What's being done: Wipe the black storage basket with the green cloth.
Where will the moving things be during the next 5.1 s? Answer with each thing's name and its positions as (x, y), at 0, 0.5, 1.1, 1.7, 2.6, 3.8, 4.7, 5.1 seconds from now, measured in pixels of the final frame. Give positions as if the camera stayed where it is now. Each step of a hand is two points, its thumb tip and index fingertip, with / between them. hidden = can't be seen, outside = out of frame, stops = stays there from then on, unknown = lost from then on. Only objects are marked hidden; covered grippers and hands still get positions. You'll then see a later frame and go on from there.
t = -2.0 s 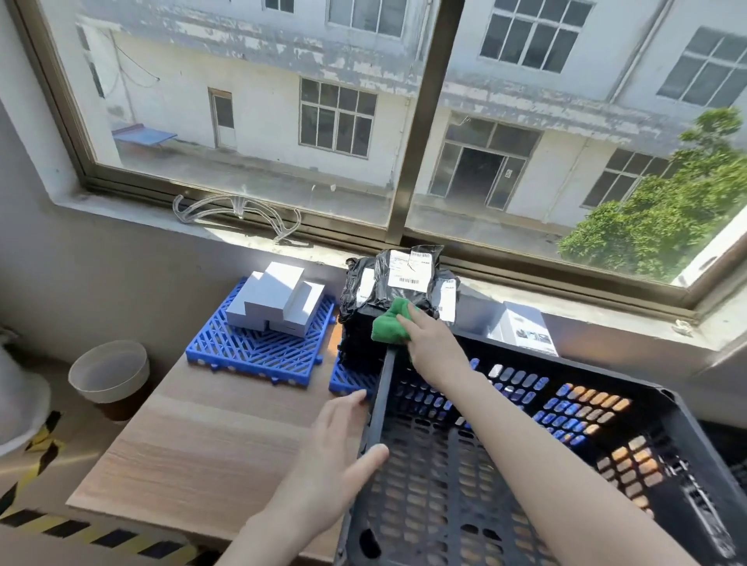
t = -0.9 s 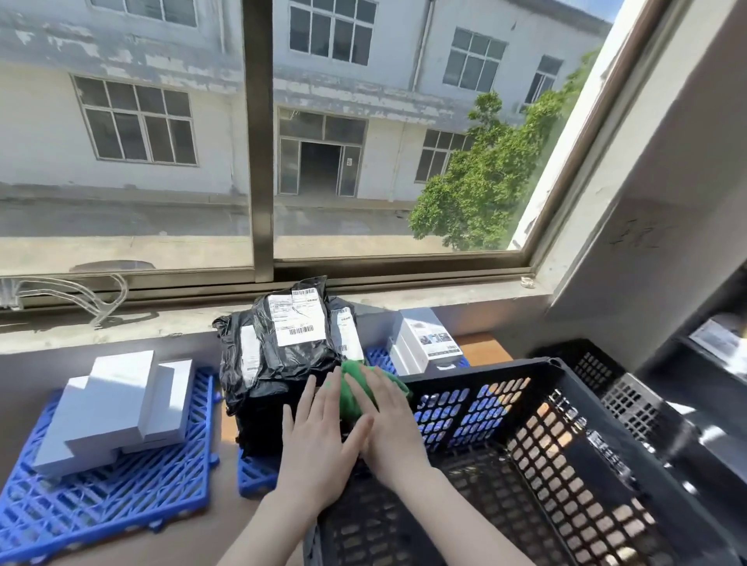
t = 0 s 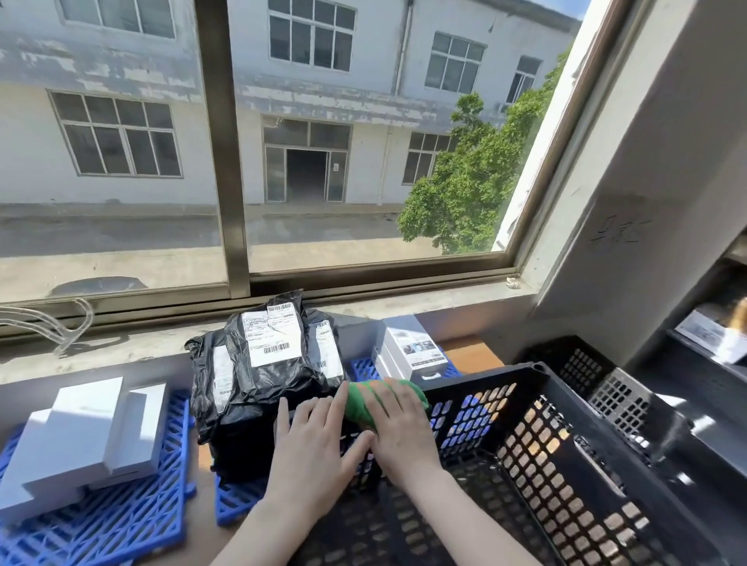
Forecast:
green cloth: (376, 399) (445, 384) (452, 377) (532, 366) (693, 538) (640, 484) outside outside
black perforated storage basket: (490, 484) (468, 470) (461, 467) (454, 472) (450, 505) (457, 500) (435, 535) outside
left hand: (367, 433)/(340, 395) (397, 382)/(383, 375) (405, 382)/(383, 381) (403, 384)/(386, 379) (397, 388)/(373, 395) (391, 389)/(367, 403) (417, 433)/(411, 401) outside
right hand: (364, 432)/(361, 394) (446, 403)/(444, 373) (447, 394)/(448, 372) (560, 382)/(541, 356) (710, 559)/(702, 509) (659, 497)/(644, 452) outside outside/(731, 559)

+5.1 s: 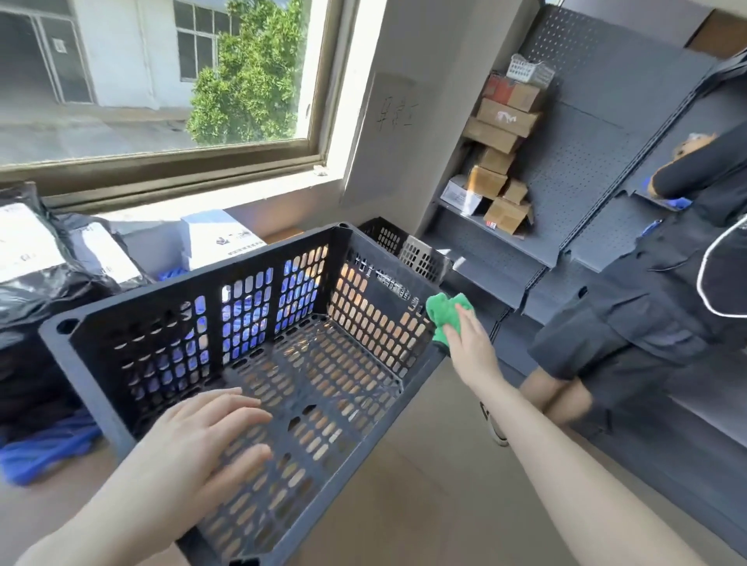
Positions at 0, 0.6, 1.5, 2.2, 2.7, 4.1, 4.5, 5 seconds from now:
green cloth: (446, 315) (376, 422) (351, 444) (348, 451) (280, 541) (398, 396) (451, 327) (446, 352)
black perforated storage basket: (263, 379) (331, 420) (365, 442) (367, 448) (370, 439) (390, 394) (418, 382) (427, 378)
left hand: (266, 449)/(267, 431) (268, 551)/(253, 503) outside/(245, 538) outside/(245, 547) outside/(248, 529) (407, 405)/(417, 372) (467, 400)/(443, 357) (472, 399)/(440, 358)
right hand: (447, 323)/(455, 304) (374, 448)/(375, 395) (363, 485)/(363, 439) (363, 461)/(358, 430) (304, 543)/(291, 510) (407, 401)/(396, 378) (465, 347)/(456, 319) (456, 384)/(450, 351)

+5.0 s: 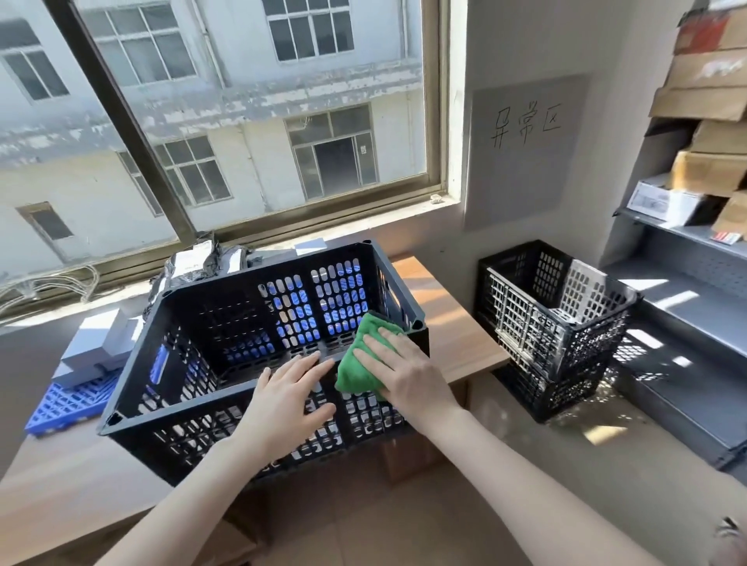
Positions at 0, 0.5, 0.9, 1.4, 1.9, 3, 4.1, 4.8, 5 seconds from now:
green cloth: (364, 356) (361, 355) (205, 410) (93, 434) (103, 363) (123, 338) (171, 312) (153, 393) (177, 336)
black perforated storage basket: (274, 356) (279, 347) (278, 350) (228, 343) (181, 334) (146, 324) (252, 307) (246, 315) (247, 315)
left hand: (337, 400)/(332, 354) (213, 391)/(195, 358) (145, 430)/(110, 391) (100, 445)/(90, 392) (100, 413)/(98, 376) (50, 381)/(57, 355) (112, 356)/(110, 349) (125, 351)/(125, 348) (128, 351)/(126, 347)
right hand: (380, 397)/(361, 354) (373, 397)/(355, 347) (227, 451)/(193, 402) (93, 457)/(96, 427) (106, 355)/(115, 330) (119, 337)/(120, 322) (173, 311)/(170, 304) (176, 382)/(137, 387) (188, 345)/(173, 323)

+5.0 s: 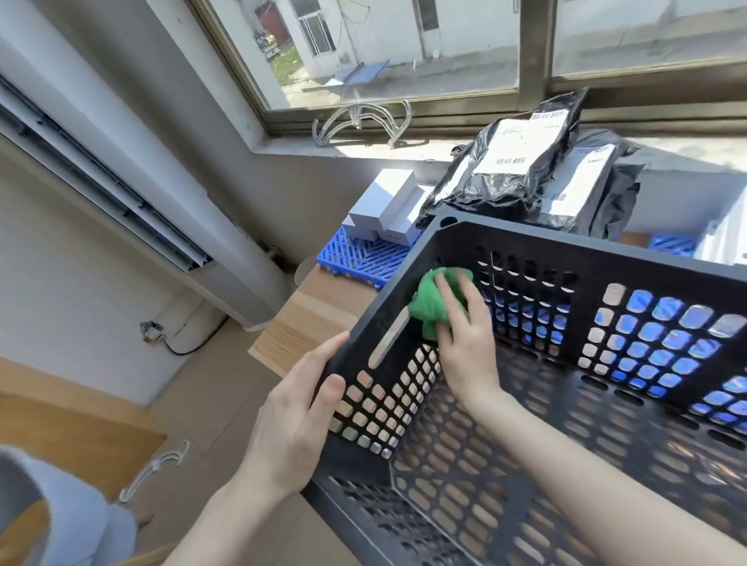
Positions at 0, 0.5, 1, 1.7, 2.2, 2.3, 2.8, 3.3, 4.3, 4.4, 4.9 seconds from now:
green cloth: (435, 298) (359, 361) (425, 277) (438, 254) (445, 256) (448, 264) (464, 316) (462, 293) (455, 282) (463, 309) (448, 353)
black perforated storage basket: (560, 406) (558, 404) (547, 404) (555, 406) (553, 400) (551, 400) (551, 402) (553, 401) (525, 403) (517, 401) (536, 394)
left hand: (336, 369)/(350, 331) (340, 372)/(355, 331) (341, 374)/(353, 334) (345, 373)/(356, 334) (346, 372)/(356, 333) (345, 372)/(356, 334) (346, 370)/(355, 334) (344, 373)/(356, 338) (338, 372)/(352, 334) (336, 371)/(352, 333) (320, 361)/(337, 337)
right hand: (444, 317)/(440, 276) (364, 377)/(366, 336) (426, 289)/(438, 260) (443, 271)/(451, 242) (442, 265)/(453, 248) (448, 271)/(459, 257) (466, 311)/(465, 323) (459, 297)/(469, 303) (452, 294)/(466, 273) (469, 325)/(475, 307) (446, 358)/(452, 354)

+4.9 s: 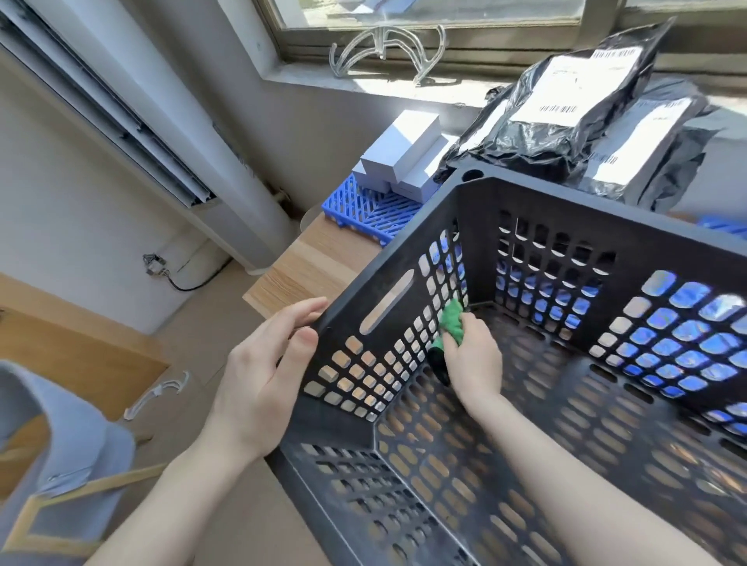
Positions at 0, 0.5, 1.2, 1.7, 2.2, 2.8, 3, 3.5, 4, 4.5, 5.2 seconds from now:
green cloth: (449, 324) (373, 427) (352, 433) (307, 414) (356, 422) (436, 247) (460, 219) (339, 359) (461, 235) (355, 330) (383, 363)
black perforated storage basket: (549, 391) (555, 393) (550, 391) (548, 390) (546, 390) (529, 385) (526, 384) (533, 383) (530, 380) (533, 382) (538, 382)
right hand: (447, 330)/(454, 326) (380, 437)/(370, 419) (367, 445)/(349, 422) (317, 426)/(301, 395) (358, 423)/(351, 405) (436, 257)/(445, 236) (460, 227)/(470, 207) (353, 353)/(349, 338) (467, 245)/(476, 220) (372, 329)/(364, 312) (395, 367)/(390, 338)

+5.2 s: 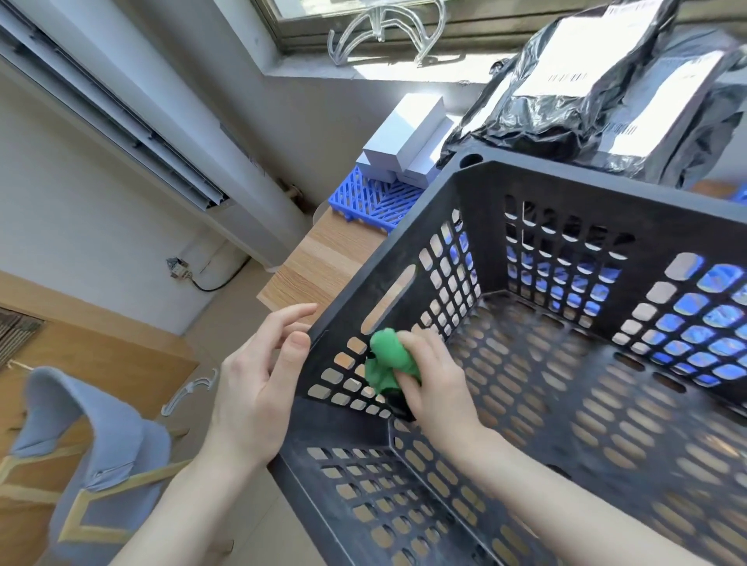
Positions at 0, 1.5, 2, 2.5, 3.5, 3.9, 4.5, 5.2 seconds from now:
green cloth: (388, 362) (369, 418) (351, 409) (336, 377) (358, 345) (404, 374) (412, 341) (425, 259)
black perforated storage basket: (545, 383) (545, 386) (543, 384) (543, 387) (547, 387) (546, 389) (549, 387) (559, 391)
left hand: (291, 328)/(316, 306) (285, 327)/(313, 303) (284, 326)/(313, 303) (285, 327)/(312, 303) (286, 327)/(312, 305) (301, 334)/(317, 303) (302, 334)/(325, 309) (346, 355)/(345, 280)
right hand: (400, 365)/(393, 337) (382, 421)/(370, 403) (361, 410)/(348, 394) (343, 382)/(341, 356) (371, 351)/(364, 327) (420, 381)/(409, 358) (424, 356)/(423, 334) (429, 270)/(434, 240)

